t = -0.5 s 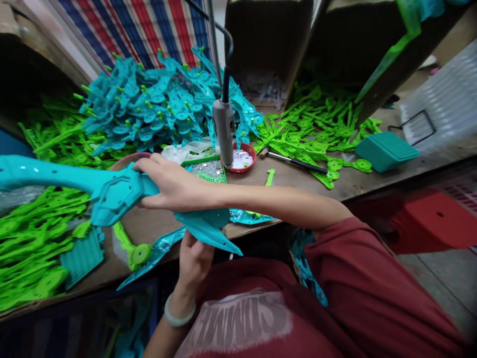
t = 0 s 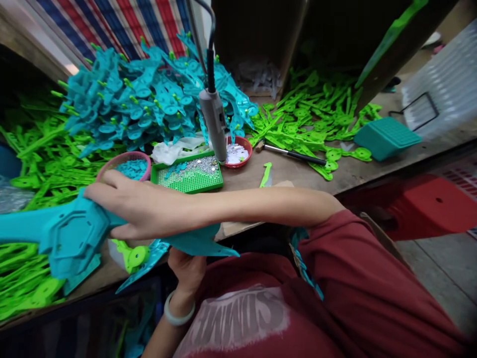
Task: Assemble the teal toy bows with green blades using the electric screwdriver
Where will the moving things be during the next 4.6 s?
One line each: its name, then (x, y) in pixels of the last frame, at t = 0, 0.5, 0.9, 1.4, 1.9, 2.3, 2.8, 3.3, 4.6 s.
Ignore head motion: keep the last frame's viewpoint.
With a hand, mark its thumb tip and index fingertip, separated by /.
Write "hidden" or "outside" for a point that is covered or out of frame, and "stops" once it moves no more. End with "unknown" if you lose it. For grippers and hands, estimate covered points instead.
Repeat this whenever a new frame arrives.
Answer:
teal toy bow shell: (86, 225) (106, 217) (179, 216) (198, 223) (201, 225) (191, 227) (197, 222) (201, 213) (208, 209)
left hand: (209, 237)/(197, 241) (214, 234)/(207, 237) (213, 263)/(213, 251) (185, 277)/(190, 273) (188, 282)/(189, 273) (204, 242)/(202, 224) (204, 240)/(204, 221) (215, 232)/(209, 209) (237, 220)/(237, 195)
right hand: (109, 224)/(96, 212) (128, 217)/(115, 207) (185, 214)/(166, 202) (204, 219)/(192, 213) (208, 224)/(194, 213) (221, 219)/(211, 206) (258, 215)/(257, 212) (269, 191)/(264, 193) (269, 193)/(265, 192)

